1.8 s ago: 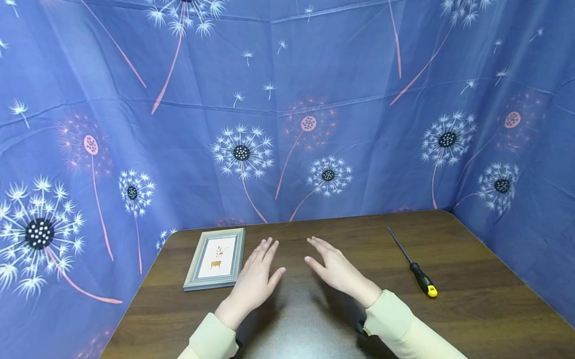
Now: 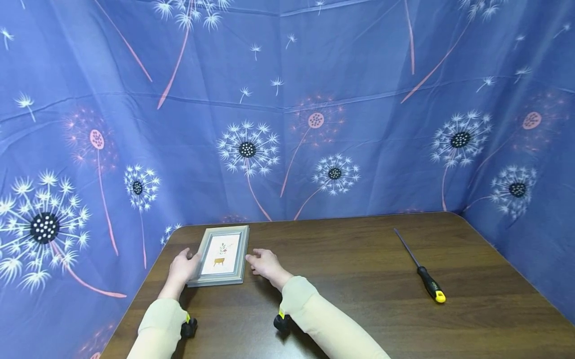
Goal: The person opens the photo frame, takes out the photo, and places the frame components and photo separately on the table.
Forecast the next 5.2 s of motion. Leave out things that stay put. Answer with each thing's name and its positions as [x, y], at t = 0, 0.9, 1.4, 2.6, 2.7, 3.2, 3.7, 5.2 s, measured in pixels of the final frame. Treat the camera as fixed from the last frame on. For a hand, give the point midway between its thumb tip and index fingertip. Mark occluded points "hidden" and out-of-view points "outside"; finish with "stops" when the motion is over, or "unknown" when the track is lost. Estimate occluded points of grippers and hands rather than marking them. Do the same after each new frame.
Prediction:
gray photo frame: [220, 255] [220, 255] [222, 255] [226, 258] [227, 259] [229, 261] [232, 263] [244, 271]
left hand: [195, 253] [200, 256] [200, 257] [204, 262] [205, 263] [207, 266] [210, 268] [223, 278]
right hand: [253, 256] [246, 264] [246, 265] [252, 269] [252, 269] [255, 272] [259, 273] [273, 281]

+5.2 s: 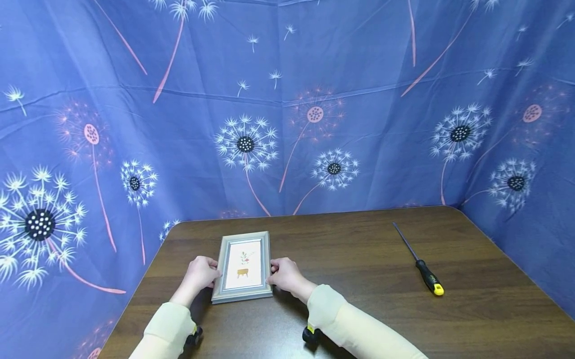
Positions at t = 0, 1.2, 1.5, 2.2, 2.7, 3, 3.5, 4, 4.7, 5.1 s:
gray photo frame: [243, 266] [258, 271] [261, 272] [270, 275] [278, 278] [284, 280] [291, 282] [298, 284] [311, 285] [317, 285]
left hand: [222, 273] [236, 278] [239, 279] [250, 282] [258, 285] [263, 287] [270, 289] [278, 291] [291, 293] [298, 292]
right hand: [272, 276] [288, 281] [291, 283] [302, 287] [311, 288] [317, 289] [325, 292] [333, 294] [346, 294] [353, 294]

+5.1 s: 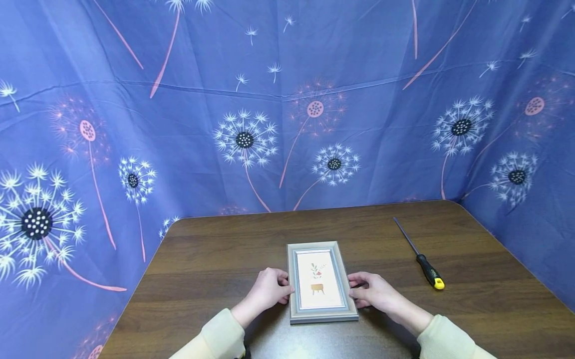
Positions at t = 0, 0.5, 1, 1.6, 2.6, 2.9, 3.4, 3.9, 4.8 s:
left hand: [299, 288] [299, 287] [300, 288] [299, 287] [295, 283] [299, 265] [324, 248] [333, 246] [333, 241]
right hand: [354, 289] [357, 288] [357, 288] [356, 283] [346, 265] [343, 262] [338, 259] [334, 257] [333, 256]

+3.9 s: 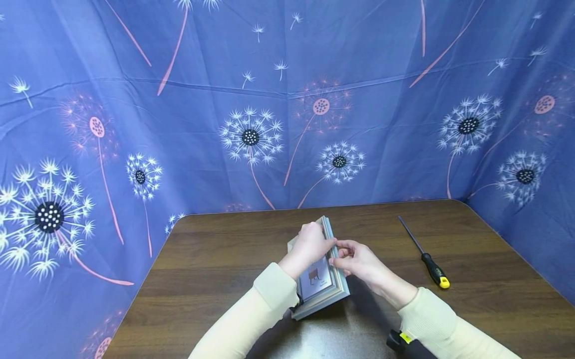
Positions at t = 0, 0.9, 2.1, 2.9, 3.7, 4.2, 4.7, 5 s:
gray photo frame: [318, 268] [318, 268] [309, 266] [296, 265] [287, 266] [285, 265] [293, 261] [300, 260]
left hand: [338, 244] [338, 239] [323, 235] [301, 233] [287, 234] [282, 234] [287, 228] [295, 226]
right hand: [339, 254] [338, 254] [336, 257] [336, 261] [338, 262] [338, 265] [333, 269] [329, 264]

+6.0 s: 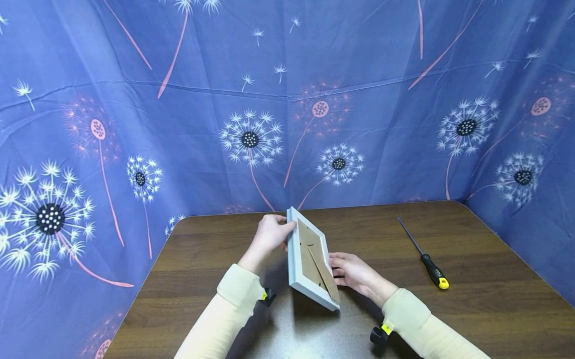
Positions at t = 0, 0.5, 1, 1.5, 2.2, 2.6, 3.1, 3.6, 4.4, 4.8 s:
gray photo frame: [312, 259] [315, 260] [317, 262] [319, 265] [319, 268] [319, 271] [322, 275] [324, 277] stops
left hand: [299, 224] [299, 227] [297, 232] [296, 238] [295, 244] [295, 249] [300, 263] [302, 264] stops
right hand: [330, 260] [340, 258] [344, 259] [348, 259] [350, 261] [351, 261] [353, 264] [356, 266] stops

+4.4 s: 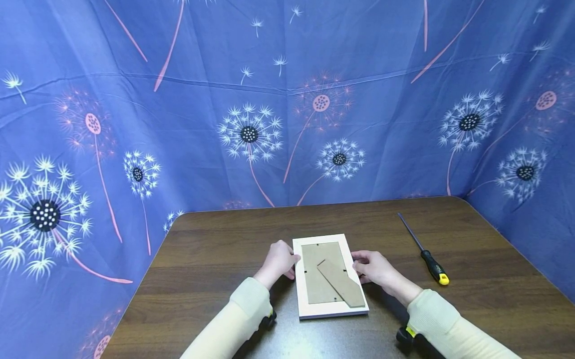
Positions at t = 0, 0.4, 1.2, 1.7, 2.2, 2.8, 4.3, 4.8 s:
right hand: [359, 264] [358, 264] [357, 267] [362, 266] [393, 255] [430, 252] [437, 261] [437, 256]

